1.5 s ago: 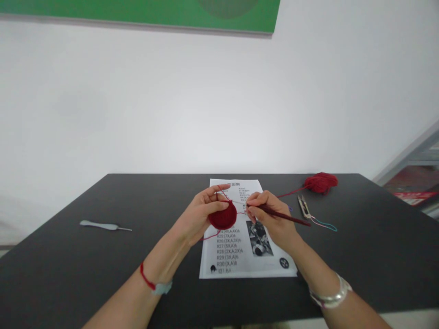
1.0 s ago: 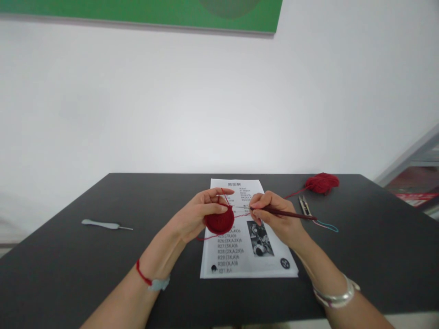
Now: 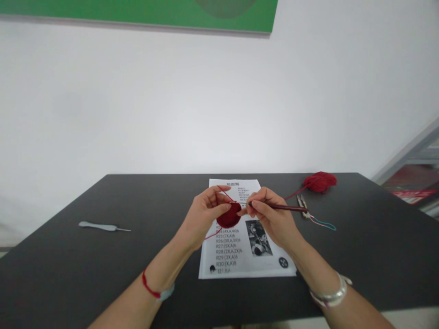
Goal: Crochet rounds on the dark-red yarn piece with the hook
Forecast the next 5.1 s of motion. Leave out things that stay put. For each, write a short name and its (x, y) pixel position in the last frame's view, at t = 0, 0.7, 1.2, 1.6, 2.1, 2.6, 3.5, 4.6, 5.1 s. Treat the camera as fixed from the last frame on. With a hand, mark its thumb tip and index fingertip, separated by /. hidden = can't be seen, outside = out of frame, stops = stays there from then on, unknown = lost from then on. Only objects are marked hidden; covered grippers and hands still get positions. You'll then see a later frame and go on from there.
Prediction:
dark-red round crochet piece: (229, 215) (230, 212) (231, 213) (232, 217) (227, 208) (224, 206) (231, 215) (219, 220) (229, 216)
crochet hook with dark-red handle: (274, 207) (273, 233) (262, 234) (257, 244) (271, 226) (271, 226) (271, 223) (271, 204) (271, 204)
left hand: (233, 205)/(231, 191) (234, 201)/(230, 189) (236, 204)/(232, 189) (239, 206)/(236, 189) (225, 202)/(232, 200) (221, 202)/(227, 204) (235, 204)/(233, 186) (229, 212)/(233, 197) (235, 207)/(233, 192)
right hand: (251, 202)/(255, 205) (246, 213)/(246, 219) (241, 214)/(239, 218) (240, 217)/(232, 223) (245, 209)/(246, 216) (244, 213)/(245, 218) (243, 211)/(244, 214) (251, 206)/(255, 208) (251, 200)/(255, 204)

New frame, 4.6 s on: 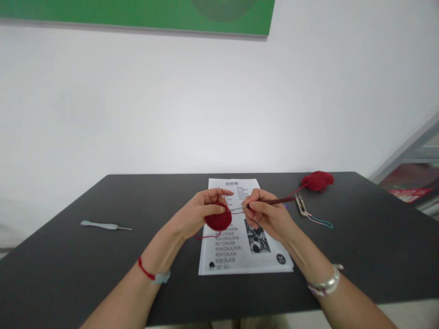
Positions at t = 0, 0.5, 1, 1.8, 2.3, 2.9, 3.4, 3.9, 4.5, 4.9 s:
dark-red round crochet piece: (219, 218) (229, 214) (228, 212) (232, 211) (229, 213) (226, 208) (232, 213) (231, 214) (217, 216) (217, 218)
crochet hook with dark-red handle: (269, 202) (269, 203) (274, 219) (262, 227) (248, 241) (267, 223) (265, 202) (269, 218) (276, 211) (272, 204)
left hand: (229, 211)/(233, 196) (235, 205)/(233, 191) (233, 201)/(230, 188) (235, 203)/(233, 192) (234, 203)/(230, 186) (224, 200)/(231, 193) (236, 203)/(234, 186) (235, 204)/(234, 186) (224, 206)/(231, 191) (227, 209)/(234, 195)
right hand: (250, 204)/(254, 206) (250, 199)/(253, 203) (246, 207)/(250, 211) (240, 210)/(239, 213) (236, 215)/(231, 223) (243, 208)/(244, 213) (246, 199)/(249, 203) (242, 208)/(244, 211) (247, 209)/(251, 209) (250, 203)/(255, 206)

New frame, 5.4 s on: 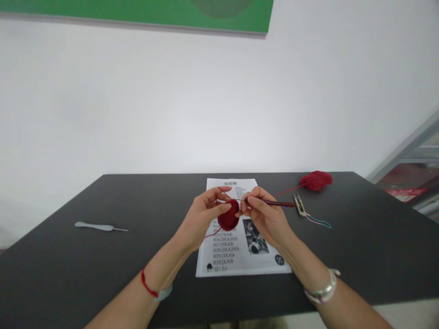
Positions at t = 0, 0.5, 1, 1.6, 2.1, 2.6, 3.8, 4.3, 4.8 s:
dark-red round crochet piece: (228, 216) (226, 215) (228, 211) (230, 219) (227, 211) (223, 212) (219, 213) (220, 219) (211, 219)
crochet hook with dark-red handle: (267, 203) (274, 214) (270, 223) (258, 233) (264, 229) (266, 228) (270, 214) (274, 215) (278, 219)
left hand: (234, 204)/(232, 191) (230, 203)/(229, 190) (226, 202)/(226, 195) (235, 208)/(234, 193) (226, 201)/(229, 184) (222, 201)/(231, 193) (228, 202)/(228, 186) (231, 206)/(231, 189) (227, 212)/(231, 195)
right hand: (249, 197)/(252, 202) (245, 206)/(249, 210) (242, 207)/(242, 212) (237, 215)/(232, 220) (240, 211)/(240, 216) (241, 216)/(240, 222) (243, 207)/(246, 210) (245, 210)/(249, 210) (244, 214)/(248, 215)

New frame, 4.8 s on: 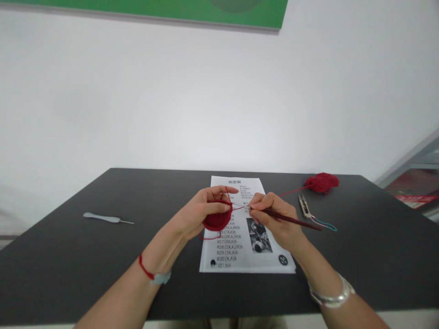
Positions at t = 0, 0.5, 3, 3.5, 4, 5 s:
dark-red round crochet piece: (217, 216) (225, 214) hidden hidden (123, 214) (224, 213)
crochet hook with dark-red handle: (286, 218) (269, 201) hidden hidden (184, 184) (270, 204)
right hand: (251, 212)/(255, 213) (252, 202)/(257, 204) (309, 187)/(304, 193) (303, 104)/(293, 116) (264, 139)/(262, 140) (255, 213)/(243, 187)

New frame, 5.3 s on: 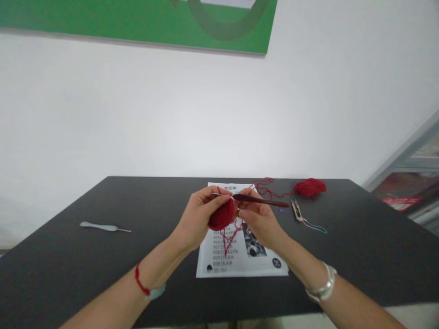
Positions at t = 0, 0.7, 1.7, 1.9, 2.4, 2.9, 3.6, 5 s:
dark-red round crochet piece: (222, 214) (227, 232) (235, 225) (232, 223) (231, 221) (230, 223) stops
crochet hook with dark-red handle: (255, 200) (269, 225) (257, 211) (253, 206) (250, 204) (252, 206) (257, 212) (267, 214)
left hand: (235, 197)/(232, 199) (244, 214)/(239, 215) (241, 208)/(237, 212) (237, 206)/(234, 211) (235, 206)/(231, 210) (235, 204)/(229, 209) (237, 214)/(233, 197) (234, 214)/(229, 197)
right hand: (234, 213)/(237, 203) (259, 237)/(249, 205) (240, 211)/(243, 207) (234, 215)/(237, 210) (235, 214)/(232, 212) (237, 217)/(232, 219) (246, 206)/(242, 209) (245, 211)/(251, 215)

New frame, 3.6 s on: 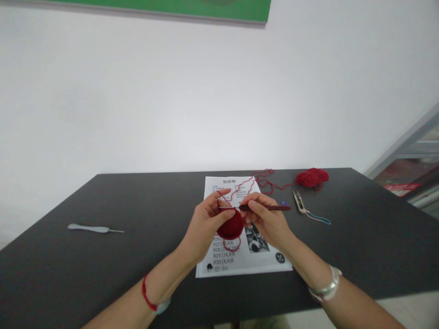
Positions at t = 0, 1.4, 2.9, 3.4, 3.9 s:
dark-red round crochet piece: (230, 225) (228, 222) (227, 225) (225, 218) (220, 216)
crochet hook with dark-red handle: (261, 208) (271, 210) (255, 238) (266, 223) (255, 244)
left hand: (238, 211)/(232, 192) (234, 211)/(227, 192) (232, 215)/(229, 199) (226, 206)/(217, 184) (219, 208)/(222, 187)
right hand: (248, 202)/(243, 205) (246, 208)/(253, 211) (236, 224)/(234, 230) (239, 210)/(246, 215) (237, 228)/(236, 239)

